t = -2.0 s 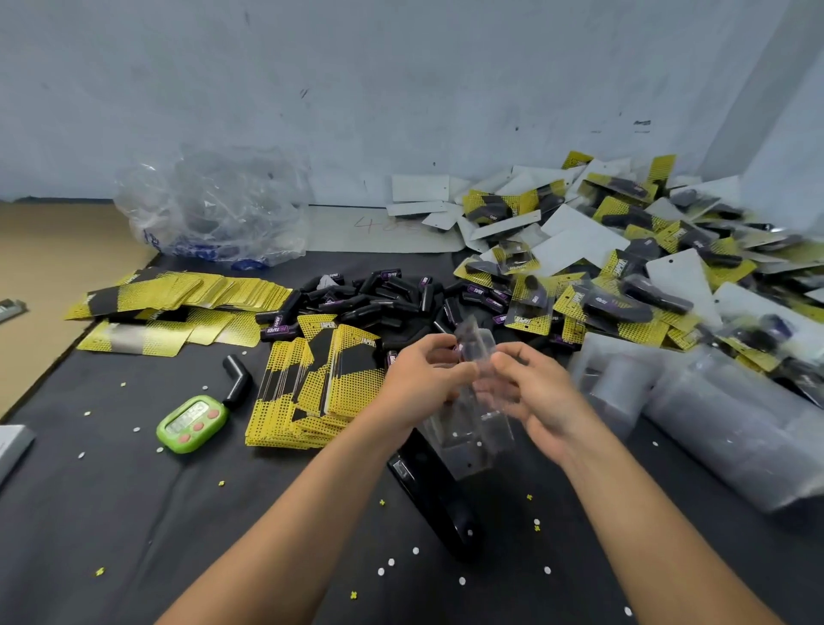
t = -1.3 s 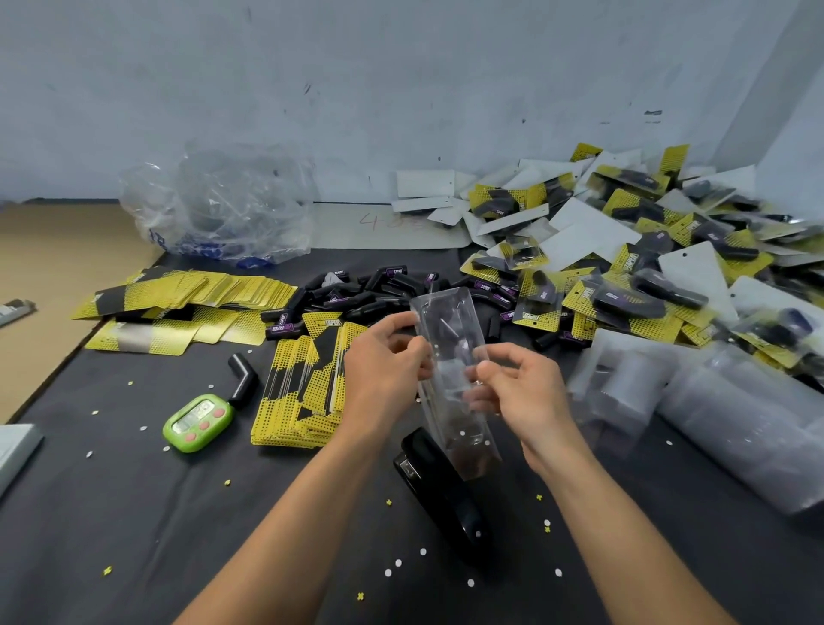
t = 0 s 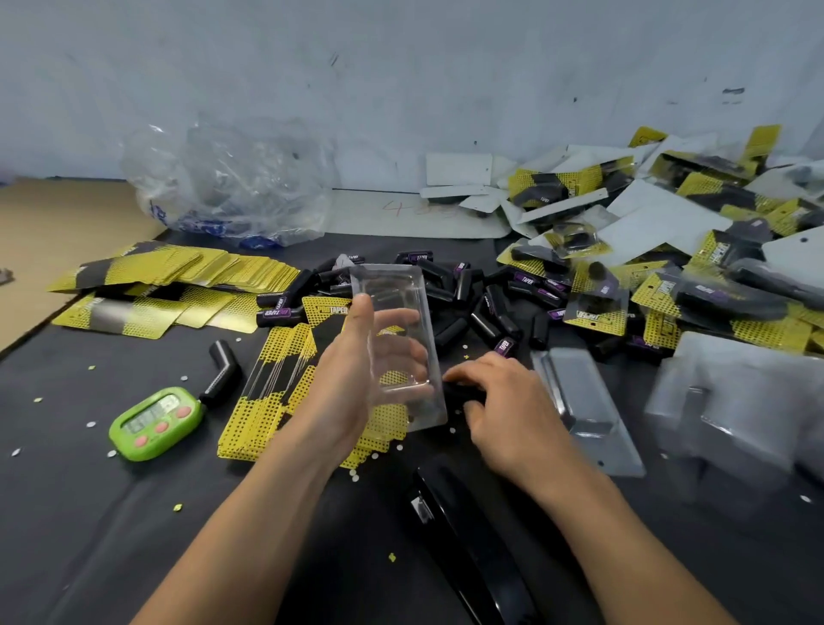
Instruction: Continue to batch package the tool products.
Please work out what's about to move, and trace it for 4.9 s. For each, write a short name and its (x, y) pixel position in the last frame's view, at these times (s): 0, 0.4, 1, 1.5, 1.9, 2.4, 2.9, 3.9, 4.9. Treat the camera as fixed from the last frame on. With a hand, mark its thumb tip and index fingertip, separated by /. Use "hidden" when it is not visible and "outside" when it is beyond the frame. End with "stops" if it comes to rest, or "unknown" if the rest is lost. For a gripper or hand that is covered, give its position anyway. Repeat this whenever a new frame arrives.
clear plastic blister shell: (399, 345) (428, 374) (429, 374) (434, 376) (446, 359) (455, 356) (435, 346) (322, 307) (400, 319)
black angled tool part: (463, 389) (509, 343) (455, 346) (443, 370) (432, 362) (450, 351) (429, 349) (299, 284) (392, 304)
yellow backing card with white back: (384, 412) (384, 412) (384, 412) (384, 412) (384, 412) (384, 412) (384, 412) (401, 383) (517, 470)
left hand: (365, 289)/(424, 322) (404, 311)/(453, 354) (413, 321)/(448, 344) (431, 319)/(466, 349) (418, 328)/(460, 346) (425, 346)/(467, 346) (432, 360)/(444, 326) (314, 309)/(311, 284) (400, 336)/(400, 287)
right hand: (468, 399)/(442, 367) (508, 355)/(497, 322) (460, 369)/(466, 350) (424, 392)/(419, 344) (434, 387)/(421, 349) (427, 385)/(432, 332) (448, 382)/(410, 327) (426, 383)/(407, 377) (443, 391)/(431, 399)

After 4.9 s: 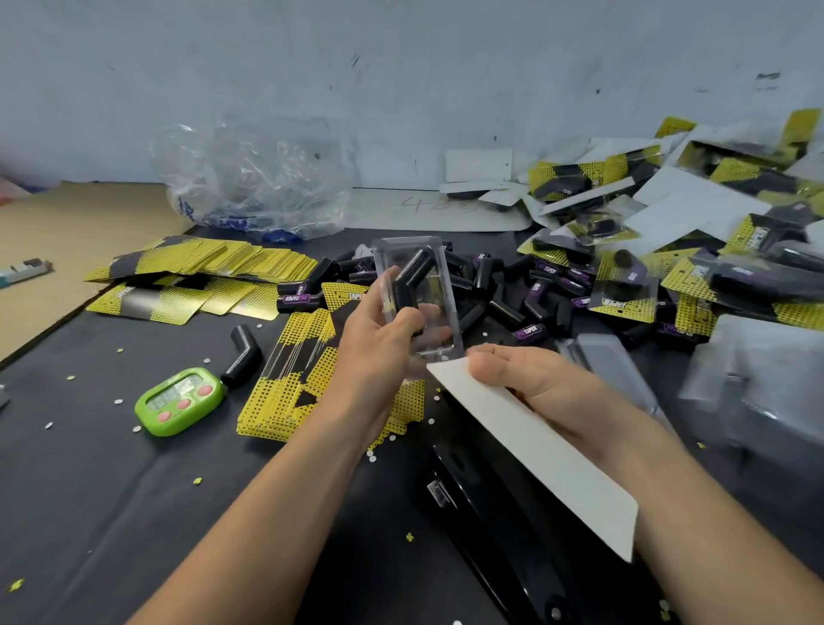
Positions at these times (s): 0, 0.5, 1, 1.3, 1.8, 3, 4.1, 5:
clear plastic blister shell: (418, 299) (429, 301) (444, 302) (446, 302) (450, 304) (436, 299) hidden (440, 313)
black angled tool part: (409, 283) (415, 285) (439, 306) (441, 306) (445, 313) (439, 306) hidden (443, 298)
yellow backing card with white back: (541, 451) (513, 446) (515, 430) (515, 428) (516, 442) (485, 398) (440, 350) (440, 316)
left hand: (418, 317)/(418, 266) (428, 321)/(432, 276) (440, 342)/(422, 288) (436, 348)/(419, 295) (453, 375)/(418, 267) (439, 316)/(433, 301) (395, 286)/(420, 299) (426, 303)/(440, 304)
right hand: (462, 367)/(449, 380) (467, 359)/(471, 373) (489, 334)/(486, 353) (492, 333)/(512, 371) (482, 341)/(541, 393) (457, 354)/(510, 408) (470, 406)/(466, 403) (475, 367)/(487, 350)

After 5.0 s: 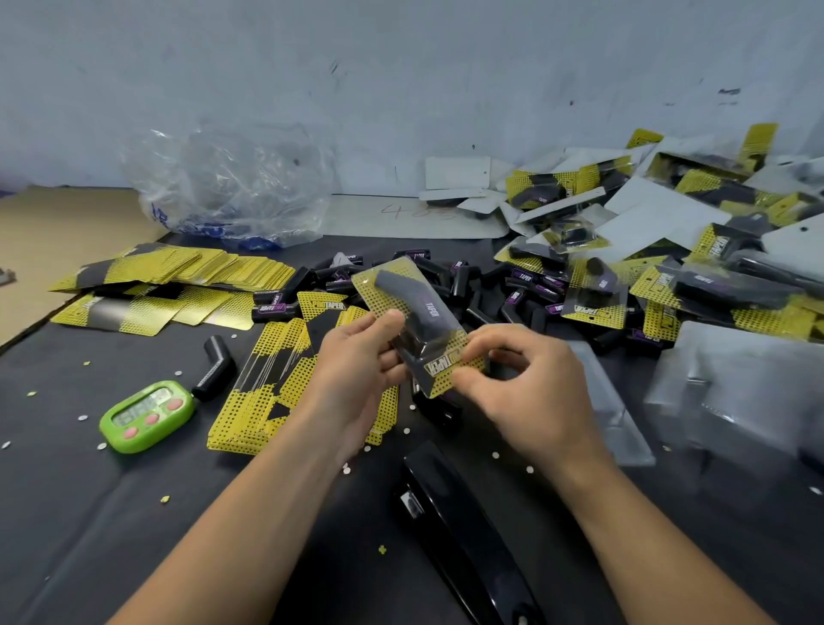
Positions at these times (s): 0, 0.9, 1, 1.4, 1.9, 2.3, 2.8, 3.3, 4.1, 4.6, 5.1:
clear plastic blister shell: (415, 322) (361, 300) (363, 300) (365, 300) (388, 304) (386, 301) (389, 305) (402, 313) (406, 308) (409, 305) (381, 302)
black angled tool part: (417, 307) (360, 289) (363, 290) (365, 290) (383, 291) (380, 289) (375, 292) (400, 295) (403, 295) (403, 289) (372, 287)
yellow backing card with white back: (415, 325) (361, 300) (363, 300) (365, 300) (388, 304) (386, 301) (389, 305) (402, 313) (406, 308) (409, 305) (381, 302)
black stapler: (470, 536) (455, 545) (464, 543) (465, 541) (468, 455) (472, 400) (467, 418) (475, 395) (470, 406) (467, 410) (463, 481)
left hand: (401, 312)/(415, 313) (371, 295)/(367, 299) (375, 293)/(369, 303) (380, 290)/(369, 295) (389, 307)/(390, 301) (379, 301)/(382, 299) (373, 300)/(381, 295) (405, 313)/(411, 311) (404, 308)/(410, 303) (401, 304)/(410, 301) (368, 291)/(375, 290)
right hand: (449, 375)/(460, 359) (415, 521)/(474, 505) (426, 509)/(489, 503) (432, 488)/(488, 505) (438, 446)/(453, 447) (472, 432)/(453, 390) (459, 457)/(423, 384) (465, 446)/(428, 380) (457, 441)/(429, 401) (450, 449)/(431, 400) (457, 482)/(416, 451)

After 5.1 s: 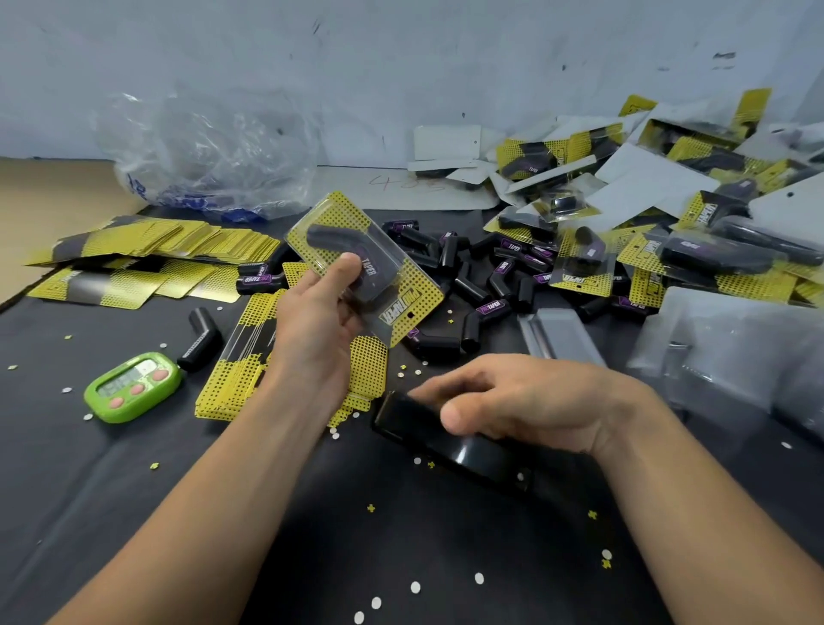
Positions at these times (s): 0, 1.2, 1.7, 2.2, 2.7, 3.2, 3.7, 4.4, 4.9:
clear plastic blister shell: (366, 268) (580, 291) stops
clear plastic blister shell: (561, 339) (561, 339) (561, 339) (561, 339) (530, 329) (524, 352) (529, 281) (486, 350) (454, 366)
clear plastic blister shell: hidden hidden hidden hidden hidden hidden hidden (425, 361) (412, 263)
black angled tool part: (357, 253) (585, 288) stops
yellow backing card with white back: (366, 268) (581, 293) stops
yellow backing card with white back: hidden (310, 278) (309, 279) (327, 262) (362, 306) (363, 306) (370, 303) (373, 339) (375, 364)
black stapler: (451, 445) (414, 483) stops
left hand: (354, 258)/(360, 258) (386, 288)/(396, 273) (383, 324)/(335, 275) (339, 292)/(300, 251) (381, 312)/(327, 238) (378, 290)/(346, 246) (382, 290)/(359, 249) (398, 296)/(392, 285) (355, 297)/(345, 302)
right hand: (442, 441)/(403, 415) (510, 280)/(506, 279) (445, 351)/(441, 327) (444, 356)/(444, 333) (530, 337)/(540, 321) (537, 329)/(539, 303) (553, 281)/(532, 262) (483, 323)/(450, 327) (472, 354)/(456, 355)

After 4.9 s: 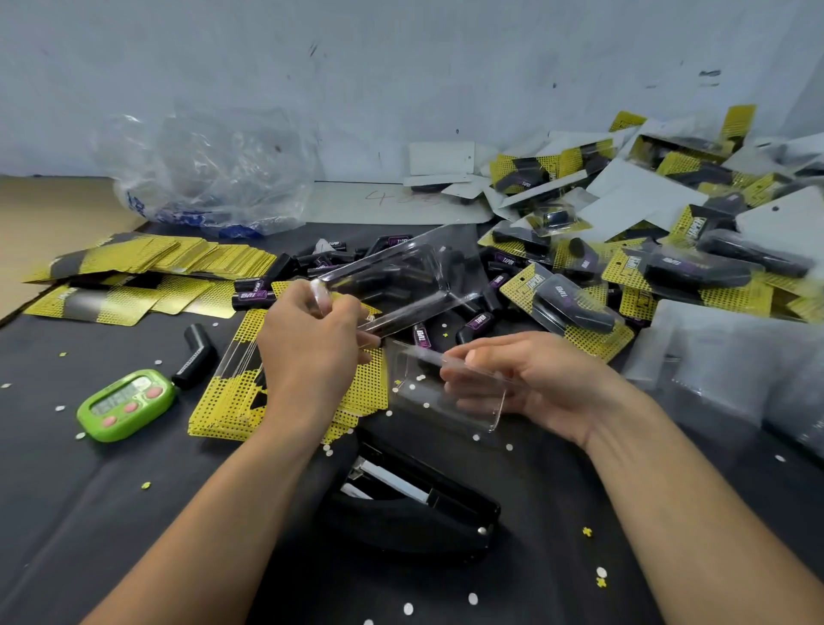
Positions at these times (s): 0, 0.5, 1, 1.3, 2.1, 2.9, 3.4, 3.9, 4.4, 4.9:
clear plastic blister shell: (447, 383) (516, 470) stops
clear plastic blister shell: (406, 280) (440, 301) (434, 320) (411, 300) (404, 300) (427, 334) (431, 334) (441, 334) (444, 331) (442, 310)
black angled tool part: (424, 340) (424, 340) (424, 340) (432, 358) (491, 272) (430, 346) (443, 321) (440, 342) (439, 335) (429, 307)
left hand: (349, 313)/(339, 318) (395, 326)/(385, 305) (396, 316)/(409, 315) (366, 301)/(376, 294) (358, 300)/(362, 286) (396, 304)/(423, 313) (392, 305)/(417, 316) (432, 338)/(433, 316) (424, 331)/(410, 302) (432, 362)/(417, 281)
right hand: (466, 369)/(450, 370) (462, 321)/(461, 320) (477, 293)/(466, 307) (442, 377)/(457, 369) (532, 290)/(521, 302) (467, 336)/(449, 312) (489, 293)/(479, 304) (451, 316)/(464, 353) (452, 351)/(449, 328) (458, 333)/(468, 326)

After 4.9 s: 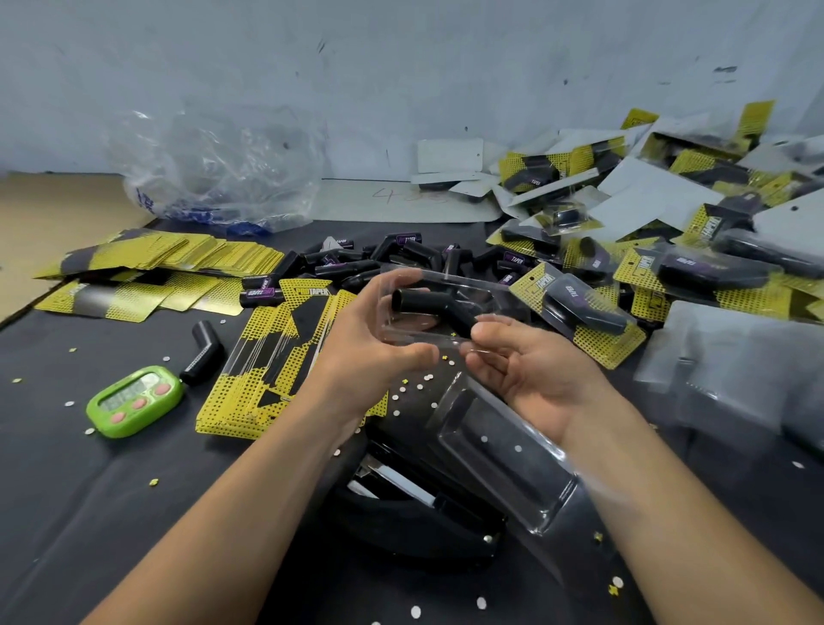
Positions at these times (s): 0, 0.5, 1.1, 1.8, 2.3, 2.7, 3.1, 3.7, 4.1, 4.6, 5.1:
clear plastic blister shell: (521, 470) (521, 470) (521, 470) (534, 471) (529, 400) (585, 406) stops
clear plastic blister shell: (451, 309) (446, 334) (427, 330) (420, 344) (338, 282) (315, 272) (323, 272) (381, 282) (383, 280) (419, 301) (384, 343)
black angled tool part: (440, 307) (446, 334) (469, 320) (411, 325) (329, 266) (307, 259) (314, 261) (367, 266) (368, 265) (414, 311) (376, 356)
yellow backing card with white back: hidden hidden hidden hidden (359, 369) (351, 361) (392, 347) (460, 438) (443, 441) (480, 496) (410, 549)
left hand: (440, 361)/(425, 280) (437, 373)/(447, 299) (414, 285)/(431, 271) (420, 350)/(424, 300) (336, 286)/(342, 269) (320, 284)/(321, 262) (324, 282)/(320, 259) (377, 297)/(374, 268) (379, 294)/(370, 264) (410, 358)/(411, 317) (339, 395)/(349, 396)
right hand: (467, 333)/(477, 326) (451, 342)/(448, 316) (490, 315)/(477, 279) (473, 308)/(476, 292) (505, 327)/(513, 291) (347, 420)/(347, 331) (412, 340)/(395, 345) (397, 348)/(408, 337) (408, 340)/(420, 362) (462, 362)/(493, 416) (404, 394)/(472, 472)

